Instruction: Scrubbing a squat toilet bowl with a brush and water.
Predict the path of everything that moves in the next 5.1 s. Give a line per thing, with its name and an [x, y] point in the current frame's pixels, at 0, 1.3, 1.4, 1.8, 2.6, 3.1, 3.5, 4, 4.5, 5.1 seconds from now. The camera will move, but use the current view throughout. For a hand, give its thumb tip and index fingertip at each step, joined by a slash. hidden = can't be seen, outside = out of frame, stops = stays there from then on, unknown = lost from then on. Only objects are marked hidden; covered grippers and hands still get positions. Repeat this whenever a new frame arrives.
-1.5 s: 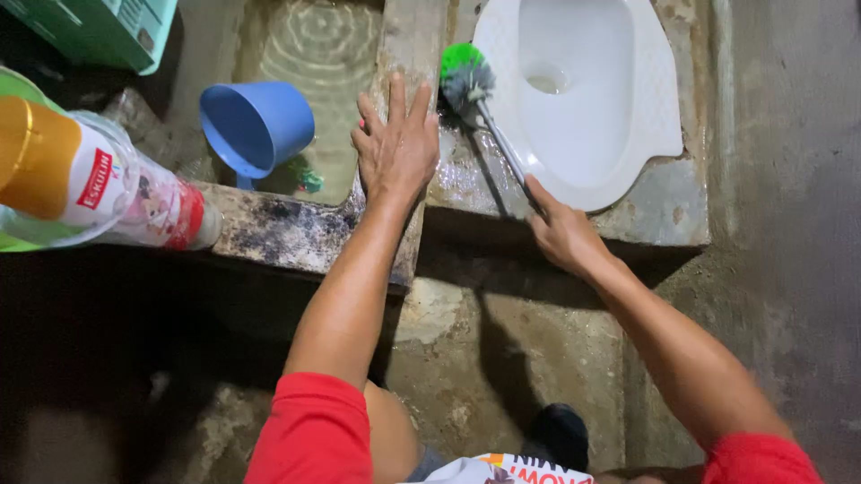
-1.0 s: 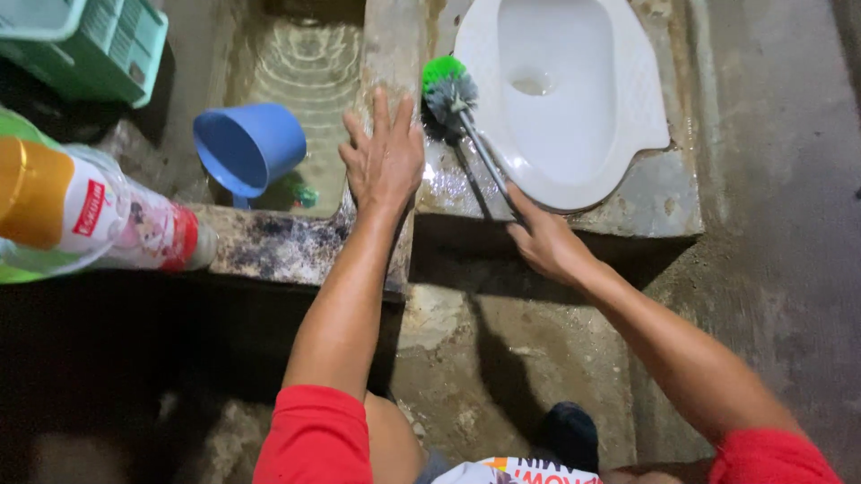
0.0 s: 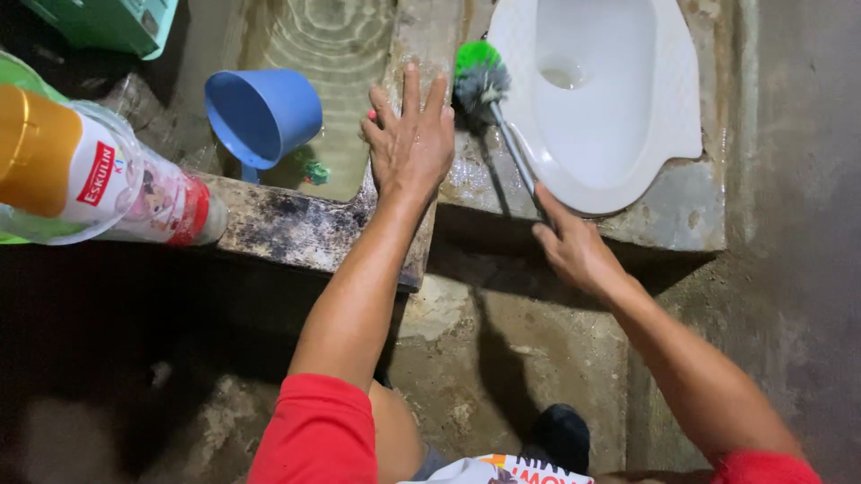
green and grey toilet brush: [500, 120] [507, 123] [502, 137] [503, 80] [520, 128] [532, 121] [550, 99] [534, 93] [534, 134] [591, 134]
left hand: [447, 117]/[438, 76] [454, 116]/[444, 78] [453, 116]/[443, 77] [454, 118]/[445, 80] [503, 208]/[494, 222] [504, 216]/[487, 183] [502, 194]/[489, 162] [492, 188]/[477, 150] [489, 238]/[482, 201] [527, 227]/[521, 192]
right hand: [536, 233]/[541, 187] [534, 232]/[537, 179] [535, 253]/[544, 204] [517, 179]/[529, 139] [555, 237]/[537, 214] [627, 192]/[643, 167] [636, 187]/[657, 165] [659, 196]/[679, 178] stops

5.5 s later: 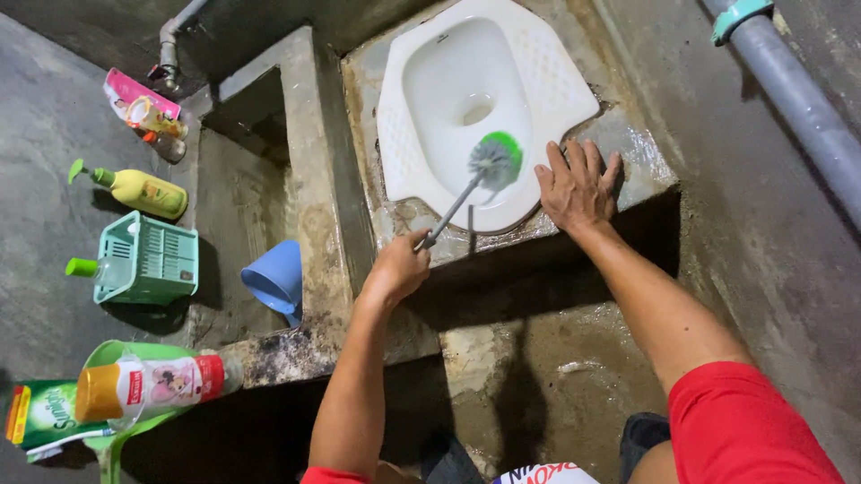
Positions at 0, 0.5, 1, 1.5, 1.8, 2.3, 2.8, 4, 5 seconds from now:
green and grey toilet brush: [470, 188] [480, 188] [485, 158] [483, 144] [485, 164] [488, 134] [486, 163] [479, 168] [484, 149]
left hand: [419, 250]/[424, 229] [444, 264]/[442, 246] [461, 232]/[459, 211] [458, 223]/[461, 206] [455, 238]/[453, 220] [470, 205]/[469, 184] [450, 247]/[456, 227] [443, 241]/[442, 218] [449, 230]/[456, 210]

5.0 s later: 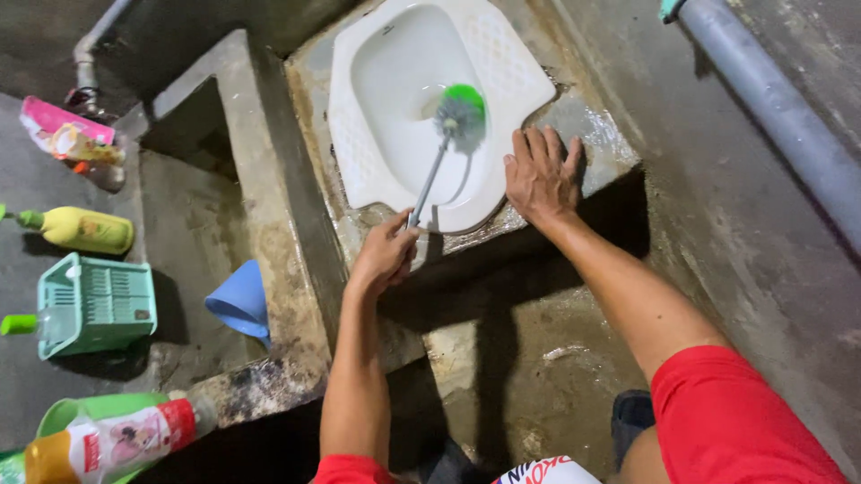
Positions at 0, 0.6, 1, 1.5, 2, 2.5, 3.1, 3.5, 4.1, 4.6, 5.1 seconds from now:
green and grey toilet brush: [443, 147] [436, 173] [432, 135] [430, 143] [425, 182] [428, 138] [428, 133] [423, 181] [416, 163] [424, 133] [417, 175]
left hand: [416, 235]/[421, 212] [392, 258]/[400, 232] [423, 209]/[423, 187] [413, 218]/[420, 207] [392, 264]/[396, 243] [415, 215]/[416, 192] [418, 213]/[419, 192] [392, 257]/[396, 235] [393, 231]/[398, 215] [418, 217]/[417, 193] [393, 251]/[398, 232]

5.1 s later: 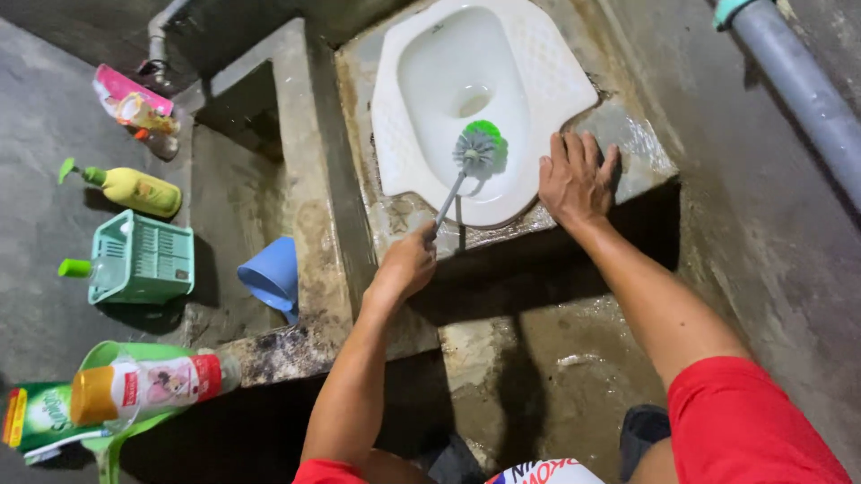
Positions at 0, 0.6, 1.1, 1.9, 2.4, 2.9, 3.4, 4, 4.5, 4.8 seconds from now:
green and grey toilet brush: [461, 175] [461, 167] [470, 134] [464, 135] [463, 170] [457, 155] [468, 139] [467, 157] [456, 171] [464, 143]
left hand: [431, 245]/[436, 227] [429, 235]/[434, 219] [458, 209]/[456, 187] [448, 208]/[450, 187] [419, 233]/[430, 212] [425, 216]/[431, 202] [446, 209]/[451, 186] [429, 219]/[441, 207] [410, 236]/[425, 210] [435, 210]/[443, 190]

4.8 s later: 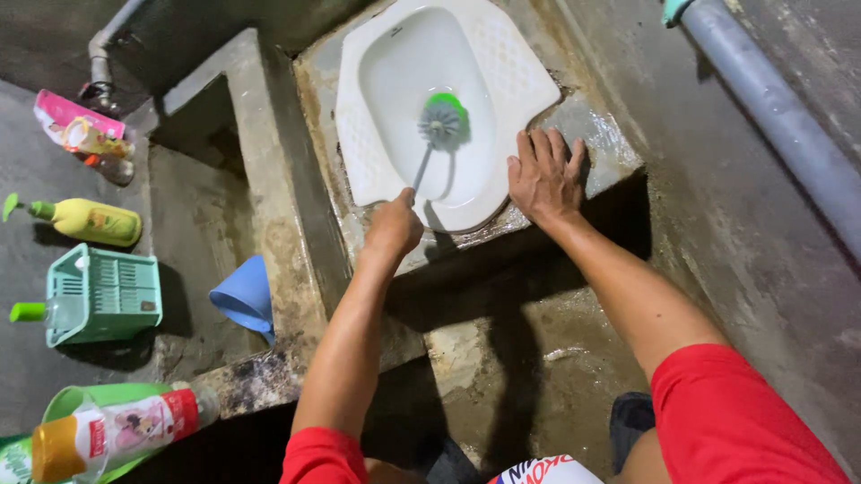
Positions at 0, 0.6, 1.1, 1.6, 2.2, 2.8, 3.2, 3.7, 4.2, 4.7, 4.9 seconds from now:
green and grey toilet brush: [430, 145] [428, 165] [424, 170] [431, 136] [437, 141] [437, 161] [422, 150] [438, 133] [435, 167] [427, 161] [429, 153]
left hand: [407, 215]/[413, 193] [390, 234]/[402, 216] [384, 241]/[396, 220] [423, 211]/[421, 190] [423, 211]/[421, 193] [406, 244]/[410, 223] [407, 220]/[406, 198] [422, 203]/[424, 186] [406, 246]/[411, 230] [413, 238]/[416, 213] [414, 235]/[415, 210]

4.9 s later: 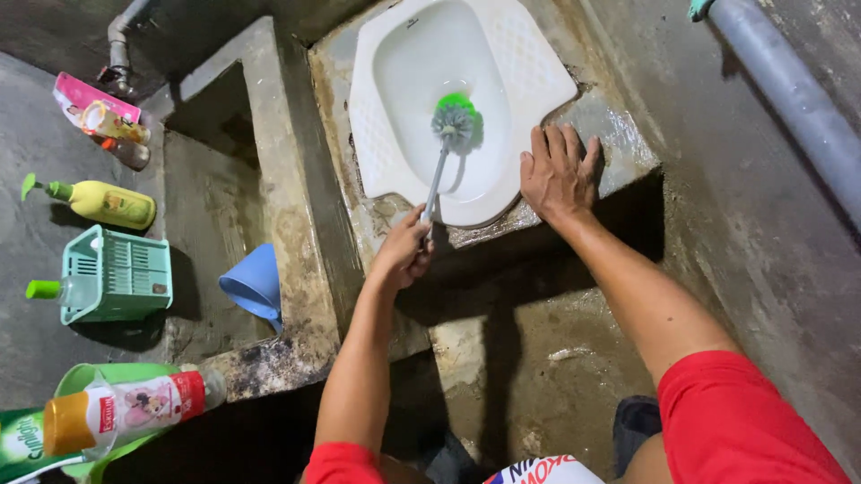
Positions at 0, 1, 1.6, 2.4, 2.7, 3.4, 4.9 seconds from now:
green and grey toilet brush: [444, 148] [443, 136] [454, 128] [462, 125] [457, 154] [462, 151] [461, 146]
left hand: [426, 230]/[428, 206] [441, 198]/[438, 178] [449, 200]/[444, 177] [460, 203]/[456, 177] [427, 240]/[431, 214] [433, 241]/[436, 213] [435, 236]/[439, 206]

